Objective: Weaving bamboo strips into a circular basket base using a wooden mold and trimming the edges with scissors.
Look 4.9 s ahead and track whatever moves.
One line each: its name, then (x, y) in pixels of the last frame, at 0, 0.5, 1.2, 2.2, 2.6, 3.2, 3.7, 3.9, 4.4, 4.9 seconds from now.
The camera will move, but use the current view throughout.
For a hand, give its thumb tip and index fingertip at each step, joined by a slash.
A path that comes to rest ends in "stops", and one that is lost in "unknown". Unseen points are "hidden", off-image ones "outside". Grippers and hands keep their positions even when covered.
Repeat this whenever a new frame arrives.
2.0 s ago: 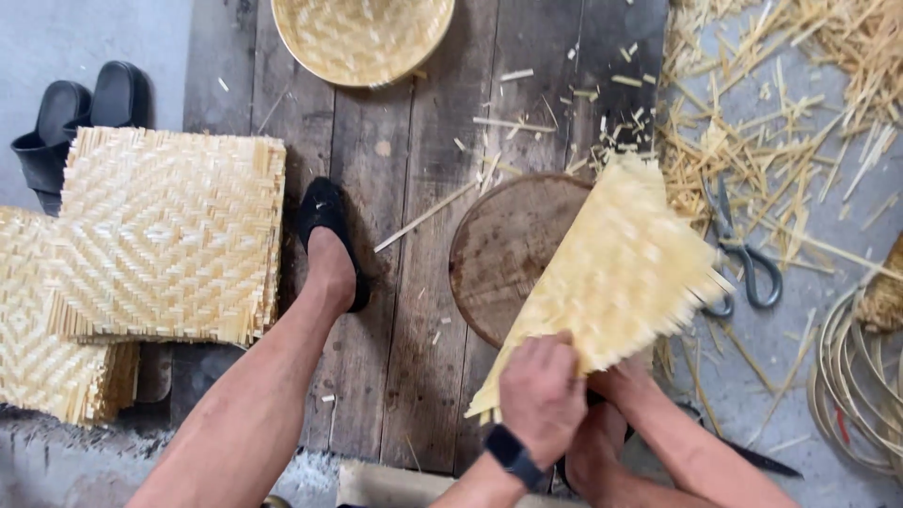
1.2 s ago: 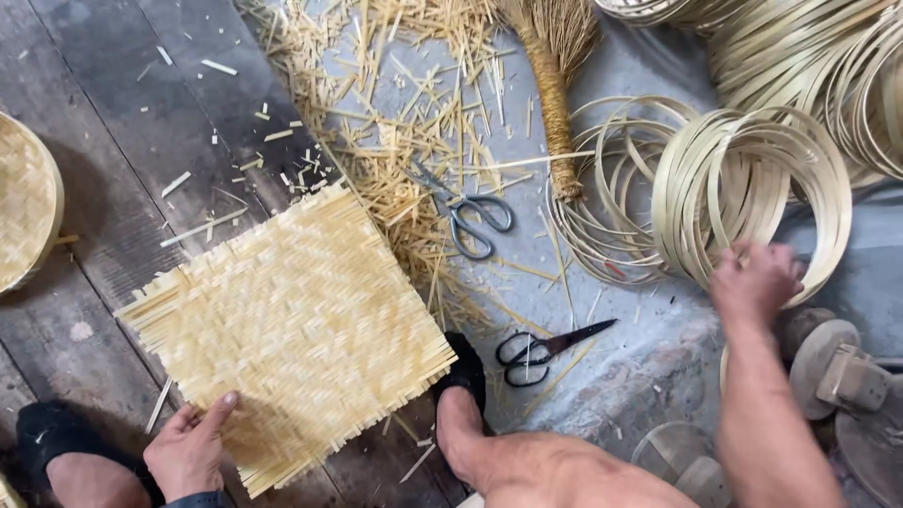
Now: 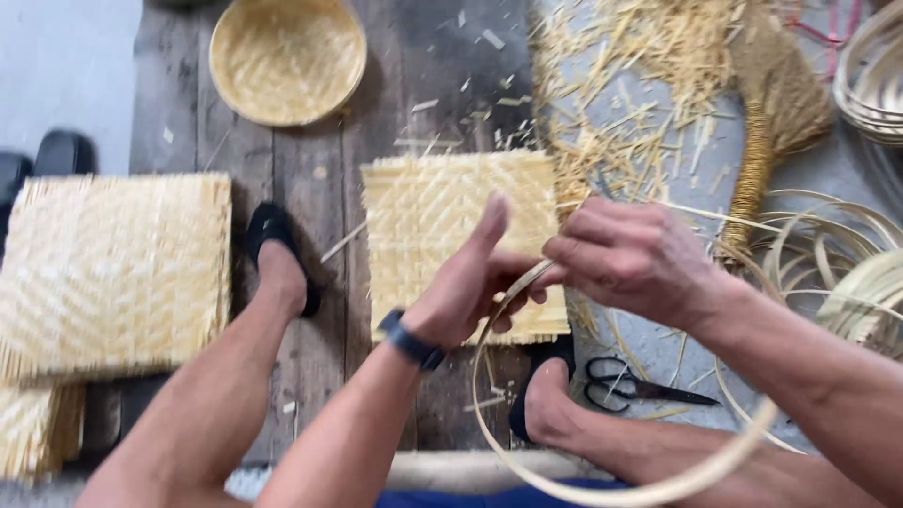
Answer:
woven bamboo mat: (454, 240) (454, 240) (454, 240) (454, 240) (454, 240) (454, 240) (477, 225) (468, 242) (457, 272) (451, 257)
bamboo hoop: (621, 378) (614, 379) (513, 239) (461, 246) (460, 251) (455, 254) (477, 229) (467, 264) (457, 271) (451, 258)
left hand: (501, 205)/(536, 275) (483, 211)/(507, 280) (368, 188)/(384, 210) (382, 259)/(370, 245) (386, 260)/(381, 257) (382, 263)/(373, 260) (455, 156)/(455, 151) (443, 169)/(448, 167) (443, 183)/(437, 194) (392, 195)/(387, 213)
right hand: (552, 267)/(560, 245) (526, 269)/(534, 251) (646, 187)/(625, 165) (533, 245)/(542, 239) (538, 248)/(544, 246) (536, 252)/(539, 250) (433, 314)/(429, 268) (451, 247)/(450, 211) (487, 184)/(488, 195) (508, 196)/(506, 224)

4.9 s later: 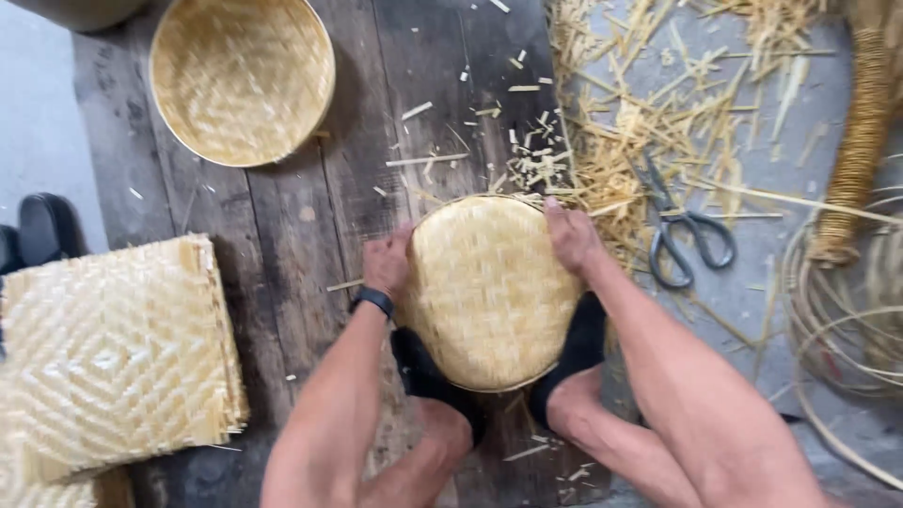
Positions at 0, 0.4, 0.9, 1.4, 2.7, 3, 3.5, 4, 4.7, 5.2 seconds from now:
woven bamboo mat: (487, 292) (481, 283) (501, 298) (549, 310) (526, 334) (503, 336) (508, 326) (501, 316) (499, 313) (495, 322)
bamboo hoop: (487, 294) (480, 286) (500, 298) (548, 316) (526, 332) (500, 333) (507, 325) (501, 314) (499, 312) (495, 320)
round wooden mold: hidden hidden hidden (545, 310) (526, 332) (501, 334) (507, 323) (501, 314) (499, 312) (495, 320)
grey metal scissors: (677, 226) (677, 226) (677, 226) (677, 226) (671, 262) (654, 262) (635, 314) (647, 350) (579, 267) (577, 271)
left hand: (410, 230)/(409, 246) (386, 271)/(367, 261) (397, 267)/(405, 276) (362, 287)/(402, 262) (538, 212)/(530, 204) (521, 246)/(504, 238) (550, 293)/(477, 268) (548, 321)/(507, 272) (541, 329)/(509, 268) (528, 352)/(517, 281)
right hand: (550, 211)/(550, 241) (719, 249)/(737, 252) (594, 256)/(589, 258) (706, 239)/(643, 239) (668, 292)/(685, 274) (665, 303)/(678, 274) (642, 346)/(653, 321) (627, 366)/(643, 367) (594, 279)/(612, 264) (596, 273)/(606, 266)

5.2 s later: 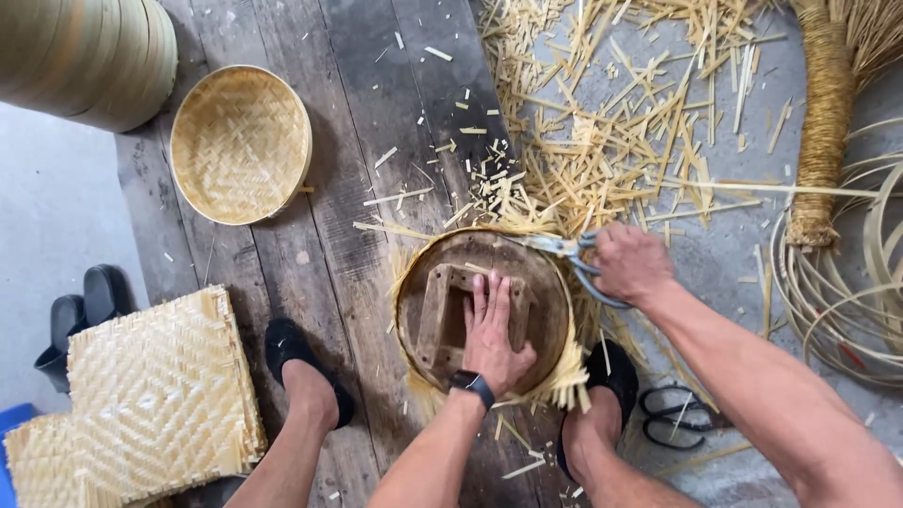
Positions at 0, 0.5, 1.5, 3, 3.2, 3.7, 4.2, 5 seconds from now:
grey metal scissors: (576, 253) (595, 252) (578, 242) (549, 243) (584, 249) (584, 255) (568, 259) (579, 253)
left hand: (524, 344)/(501, 273) (512, 351)/(504, 283) (530, 343)/(488, 283) (529, 318)/(472, 268) (529, 335)/(489, 271) (512, 367)/(512, 294) (545, 325)/(477, 294) (545, 330)/(480, 294)
right hand: (602, 251)/(616, 241) (612, 251)/(624, 248) (583, 253)/(606, 239) (580, 256)/(592, 234) (607, 255)/(618, 251) (598, 262)/(613, 252) (591, 278)/(609, 253) (588, 283)/(622, 256)

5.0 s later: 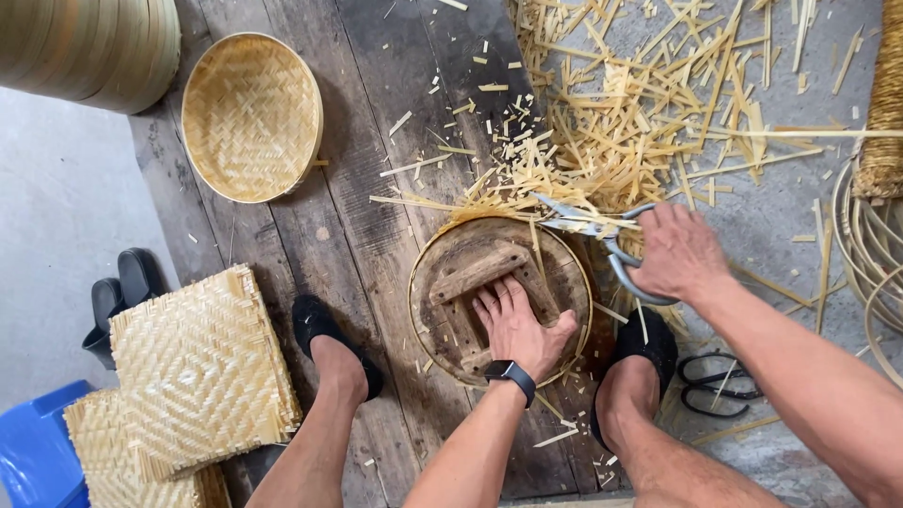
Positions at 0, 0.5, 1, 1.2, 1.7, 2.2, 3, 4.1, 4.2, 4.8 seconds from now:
bamboo hoop: (501, 301) (497, 306) (495, 301) (495, 304) (499, 306) (505, 310) (530, 313) (515, 298) (515, 297) (536, 288)
round wooden mold: (501, 301) (502, 304) (503, 299) (503, 302) (507, 304) (510, 310) (533, 320) (521, 299) (523, 298) (544, 282)
grey metal scissors: (607, 230) (604, 244) (625, 232) (601, 225) (589, 231) (588, 230) (733, 214) stops
left hand: (569, 313)/(500, 275) (567, 327)/(512, 276) (554, 355)/(523, 284) (552, 365)/(528, 291) (531, 385)/(537, 305) (509, 391)/(537, 321) (578, 238)/(570, 235) (442, 283)/(436, 283) (441, 312)/(439, 314) (517, 365)/(512, 363)
right hand: (617, 262)/(656, 232) (635, 253)/(647, 243) (650, 234)/(663, 237) (621, 234)/(645, 223) (617, 244)/(641, 212) (622, 239)/(644, 220) (615, 303)/(625, 298) (602, 321)/(610, 313) (603, 319)/(610, 309) (633, 320)/(638, 321)

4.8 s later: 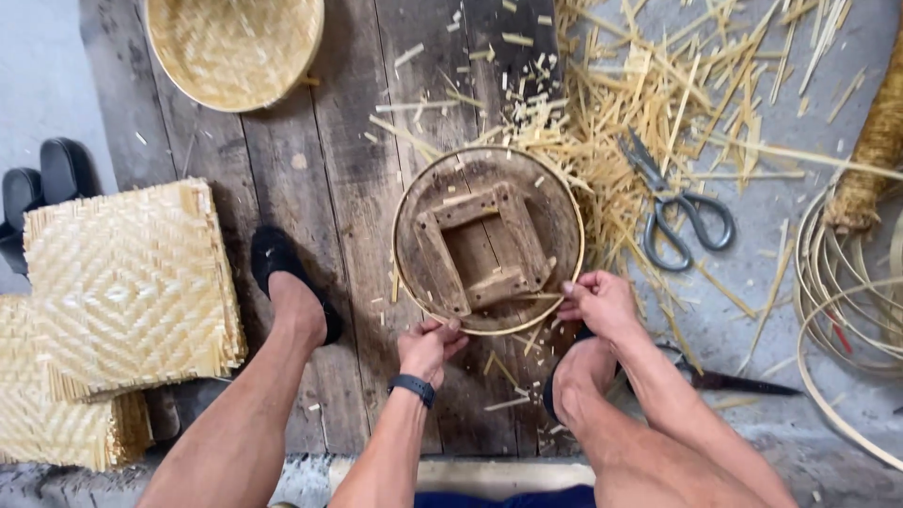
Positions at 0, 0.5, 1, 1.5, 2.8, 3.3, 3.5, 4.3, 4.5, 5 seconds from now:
woven bamboo mat: hidden (456, 222) (475, 200) (435, 226) (202, 16) (217, 10) stops
bamboo hoop: (488, 240) (459, 219) (472, 199) (435, 226) (204, 17) (217, 7) stops
round wooden mold: (488, 243) (472, 221) (611, 302) (529, 283) (516, 257) (511, 245) (509, 230) stops
woven bamboo mat: (131, 289) (131, 289) (131, 289) (131, 289) (131, 289) (131, 289) (59, 323) (112, 322) (102, 326) (33, 354)
left hand: (452, 321)/(447, 319) (407, 264)/(389, 254) (374, 242)/(370, 210) (308, 177)/(328, 202) (256, 118)/(261, 94) (240, 264)/(145, 265) (223, 301)/(174, 305) (253, 331)/(204, 331) (250, 333)/(198, 333) (141, 330)/(143, 332)
right hand: (565, 284)/(568, 286) (519, 219)/(504, 198) (703, 285)/(653, 245) (599, 270)/(550, 276) (597, 316)/(590, 325) (587, 309)/(578, 313) (580, 299)/(571, 304) (587, 289)/(583, 297) stops

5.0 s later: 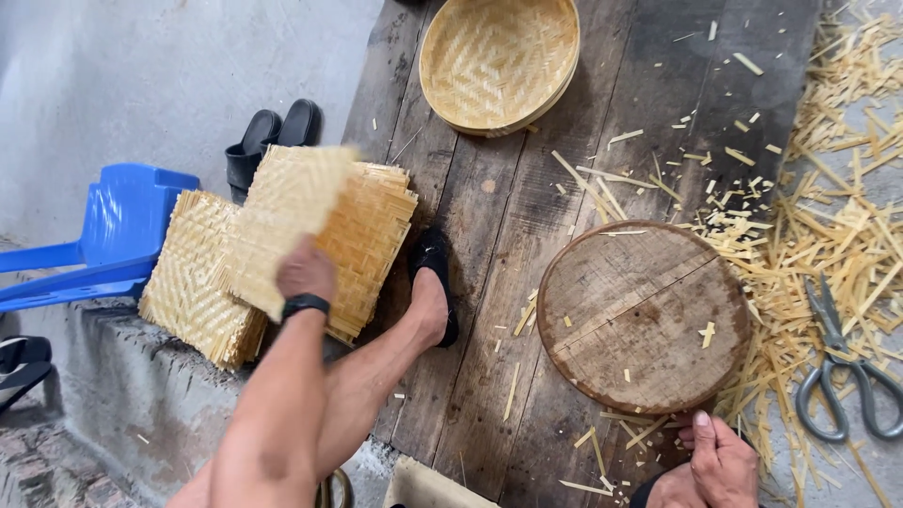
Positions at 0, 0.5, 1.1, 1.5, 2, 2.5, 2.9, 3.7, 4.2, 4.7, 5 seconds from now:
round wooden mold: (643, 317) (636, 310) (624, 299) (614, 291) hidden hidden hidden hidden hidden hidden hidden
woven bamboo mat: (289, 230) (658, 274) (642, 308) (720, 330) (638, 308) (627, 303) (641, 313) stops
bamboo hoop: hidden hidden hidden hidden hidden outside outside (731, 337) (682, 390) (668, 410) outside
left hand: (315, 251)/(314, 254) (553, 393)/(580, 376) (552, 306)/(532, 301) (630, 374)/(628, 369) (544, 296)/(525, 281) (543, 288)/(532, 275) (548, 279)/(517, 247) (528, 253)/(559, 268) (565, 253)/(543, 283) (518, 321)/(553, 325) (508, 379)/(542, 448)
right hand: (699, 415)/(686, 422) (809, 377)/(755, 357) (714, 370)/(755, 348) (636, 373)/(652, 321) (631, 366)/(643, 317) outside outside outside outside (807, 357)/(874, 334) (529, 458)/(582, 422)

